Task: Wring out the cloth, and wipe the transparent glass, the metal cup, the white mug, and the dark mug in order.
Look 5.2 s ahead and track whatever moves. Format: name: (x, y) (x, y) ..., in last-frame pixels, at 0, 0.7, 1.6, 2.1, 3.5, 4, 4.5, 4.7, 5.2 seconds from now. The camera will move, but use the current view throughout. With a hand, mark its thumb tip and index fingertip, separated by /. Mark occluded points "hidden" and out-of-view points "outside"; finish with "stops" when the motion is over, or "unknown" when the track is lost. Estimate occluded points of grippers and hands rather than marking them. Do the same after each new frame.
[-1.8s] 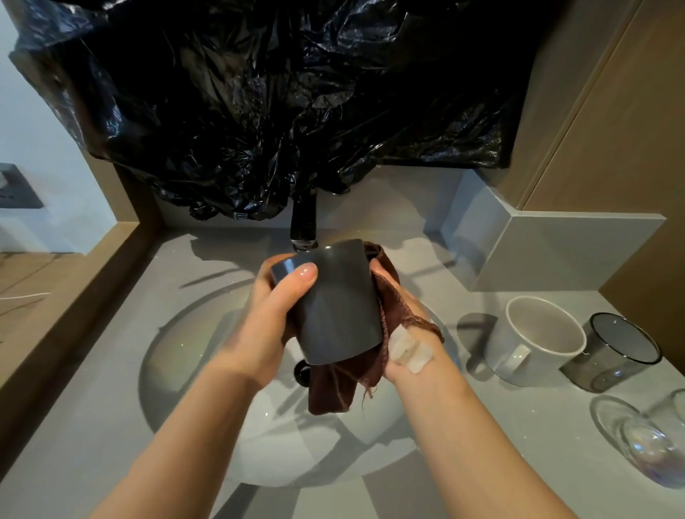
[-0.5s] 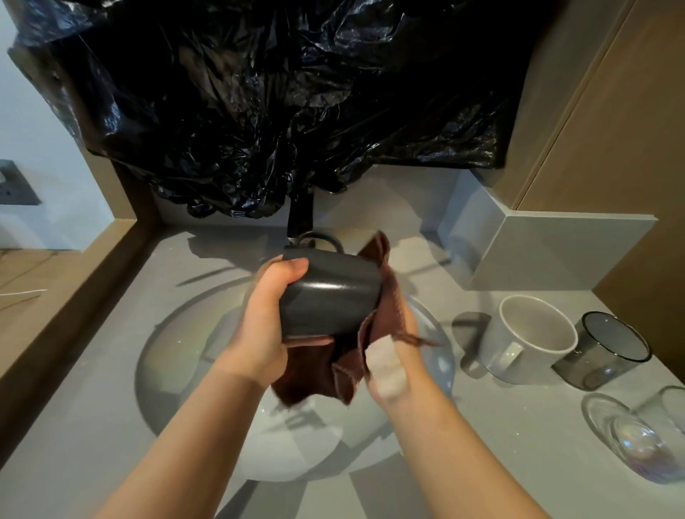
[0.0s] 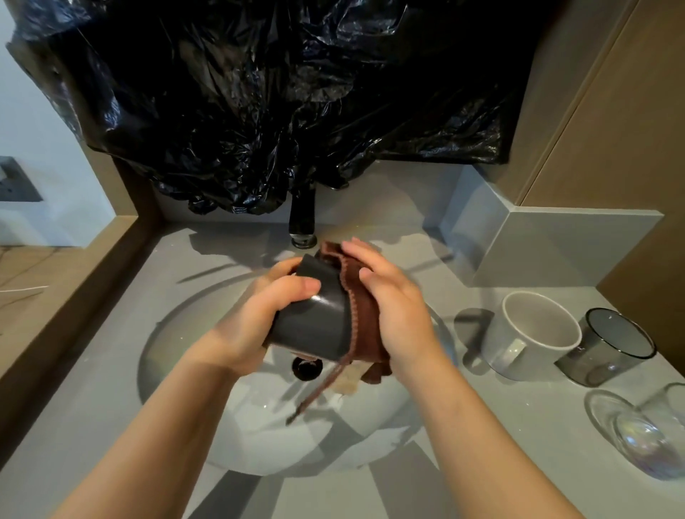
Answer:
dark gray mug: (316, 312) (318, 292) (306, 313) (304, 312) (319, 320) (343, 307) (340, 286) (347, 276) (345, 279)
brown cloth: (362, 316) (367, 338) (386, 263) (342, 295) hidden (378, 364) (374, 343) (372, 335) (365, 341)
left hand: (319, 288)/(337, 276) (334, 295)/(321, 269) (322, 352)/(302, 254) (319, 360)/(311, 259) (317, 275)/(327, 293) (330, 267)/(333, 264) (319, 239)/(350, 266) (317, 237)/(328, 213) (307, 233)/(334, 226)
right hand: (354, 263)/(336, 238) (394, 248)/(370, 265) (439, 213)/(440, 216) (335, 261)/(344, 253) (310, 381)/(309, 335) (323, 317)/(317, 301) (322, 319)/(320, 292) (326, 282)/(322, 264) (323, 303)/(323, 282)

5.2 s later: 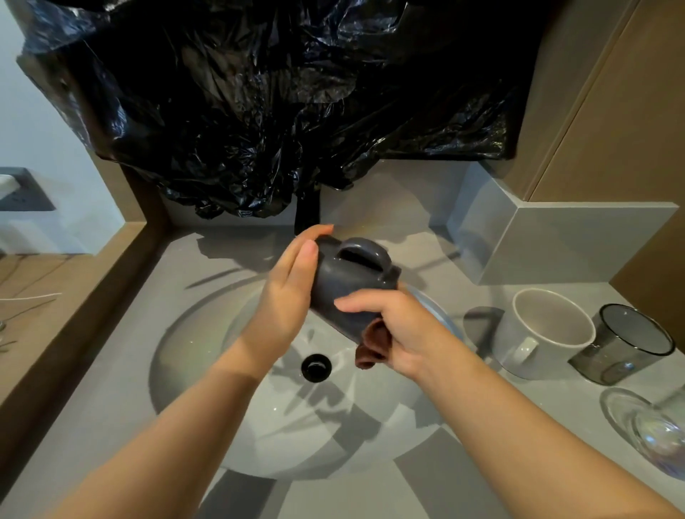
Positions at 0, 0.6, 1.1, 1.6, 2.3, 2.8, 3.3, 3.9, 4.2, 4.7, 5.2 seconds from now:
dark gray mug: (351, 280) (344, 288) (351, 279) (330, 286) (340, 299) (343, 313) (336, 324) (326, 302) (380, 288) (480, 278) (483, 275)
brown cloth: (372, 342) (366, 352) hidden hidden (375, 352) (381, 350) (384, 351) (404, 289) (463, 294) (608, 292) (592, 298)
left hand: (312, 236)/(339, 228) (316, 233)/(335, 242) (318, 223)/(345, 234) (304, 228)/(339, 251) (302, 223)/(333, 251) (365, 281)/(343, 290) (352, 288)/(332, 311) (298, 262)/(286, 303) (349, 258)/(341, 295) (446, 267)/(454, 298) (454, 284)/(472, 310)
right hand: (329, 305)/(329, 284) (324, 325)/(314, 287) (327, 311)/(326, 290) (332, 328)/(318, 301) (326, 319)/(313, 286) (340, 320)/(334, 298) (336, 325)/(333, 306) (386, 267)/(384, 261) (445, 266)/(454, 261) (589, 259)/(598, 250) (577, 264)/(587, 258)

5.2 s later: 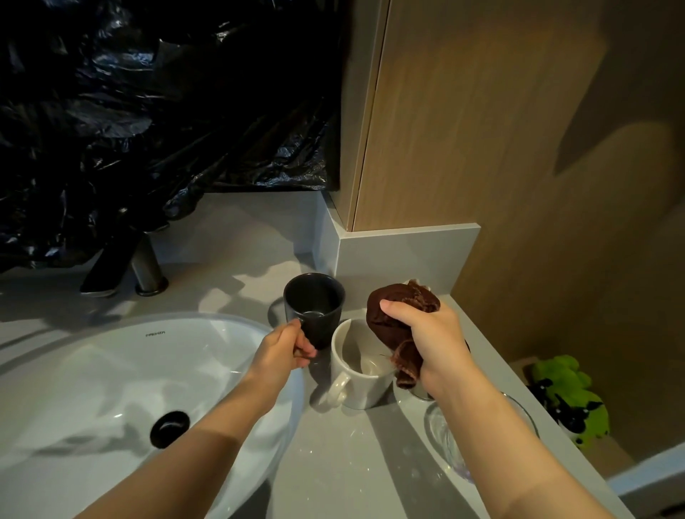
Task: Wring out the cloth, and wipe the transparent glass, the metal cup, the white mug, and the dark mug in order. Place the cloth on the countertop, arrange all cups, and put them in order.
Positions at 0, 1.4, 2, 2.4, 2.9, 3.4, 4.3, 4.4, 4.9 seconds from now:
brown cloth: (398, 323) (335, 473) (346, 496) (387, 481) (390, 485) outside outside stops
left hand: (292, 320)/(308, 345) (311, 445)/(305, 431) (327, 450)/(330, 426) (305, 407)/(315, 405) (277, 428)/(290, 423) (181, 484)/(201, 478) (275, 416)/(281, 418) (296, 368)/(303, 374) (336, 310)/(307, 272)
right hand: (376, 293)/(399, 283) (370, 430)/(365, 391) (374, 451)/(374, 457) (349, 487)/(345, 452) (340, 480)/(339, 431) outside/(235, 482) (307, 425)/(300, 418) (345, 384)/(339, 382) (320, 363)/(364, 309)

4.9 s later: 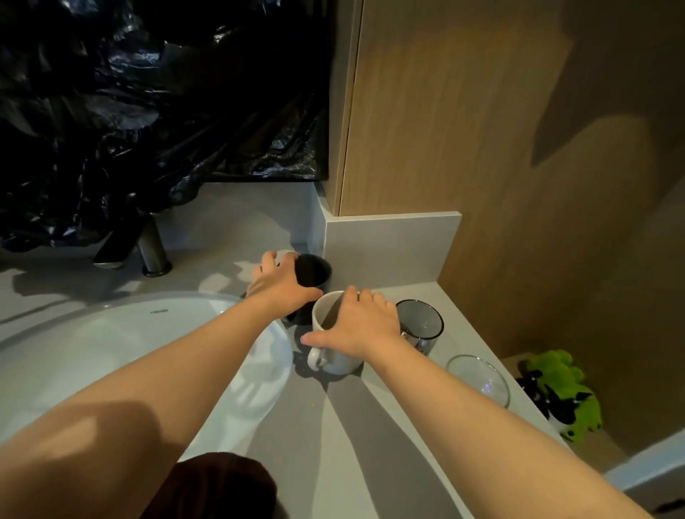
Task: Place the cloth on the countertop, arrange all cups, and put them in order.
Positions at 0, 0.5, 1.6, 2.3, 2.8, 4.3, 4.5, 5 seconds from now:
dark gray mug: (307, 285) (300, 289) (421, 242) (415, 273) (404, 280) (398, 278) stops
white mug: (334, 334) (337, 323) (466, 249) (449, 285) (443, 289) (441, 280) stops
shiny metal cup: (417, 325) (417, 325) (417, 325) (417, 325) (417, 325) (417, 325) (412, 335) (399, 339)
transparent iridescent glass: (476, 385) (476, 385) (476, 385) (476, 385) (476, 385) (476, 385) (476, 385) (467, 396)
left hand: (322, 288)/(296, 254) (324, 289)/(293, 253) (446, 236)/(404, 196) (439, 272)/(395, 238) (427, 282)/(377, 248) (401, 355)/(392, 319) (432, 371)/(401, 317) (416, 359)/(387, 320)
right hand: (303, 332)/(348, 288) (316, 323)/(337, 282) (460, 245)/(462, 199) (447, 288)/(443, 245) (435, 294)/(430, 253) (500, 355)/(486, 331) (494, 427)/(481, 364) (451, 429)/(468, 370)

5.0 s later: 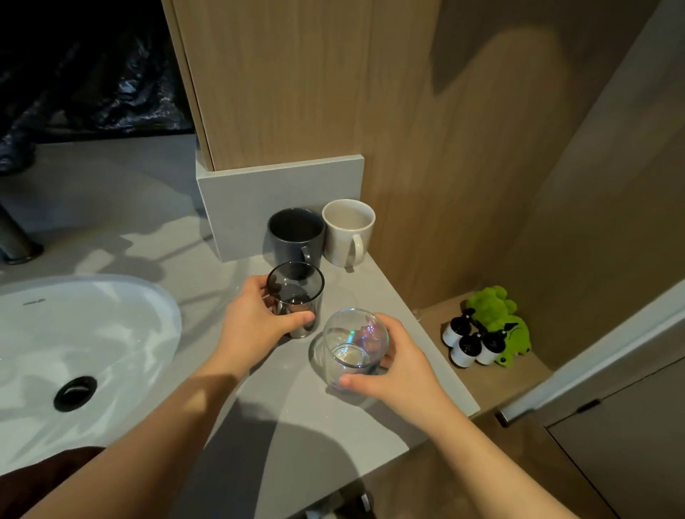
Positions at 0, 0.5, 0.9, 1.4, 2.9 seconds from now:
shiny metal cup: (294, 300) (212, 289) (188, 275) (186, 271) (196, 258)
transparent iridescent glass: (353, 350) (285, 294) (253, 269) (240, 261) (248, 252)
left hand: (313, 317)/(281, 282) (231, 308)/(193, 271) (207, 284)/(171, 259) (206, 284)/(169, 260) (207, 263)/(196, 261)
right hand: (337, 384)/(355, 323) (263, 313)/(287, 260) (230, 284)/(256, 245) (218, 272)/(251, 233) (251, 274)/(247, 259)

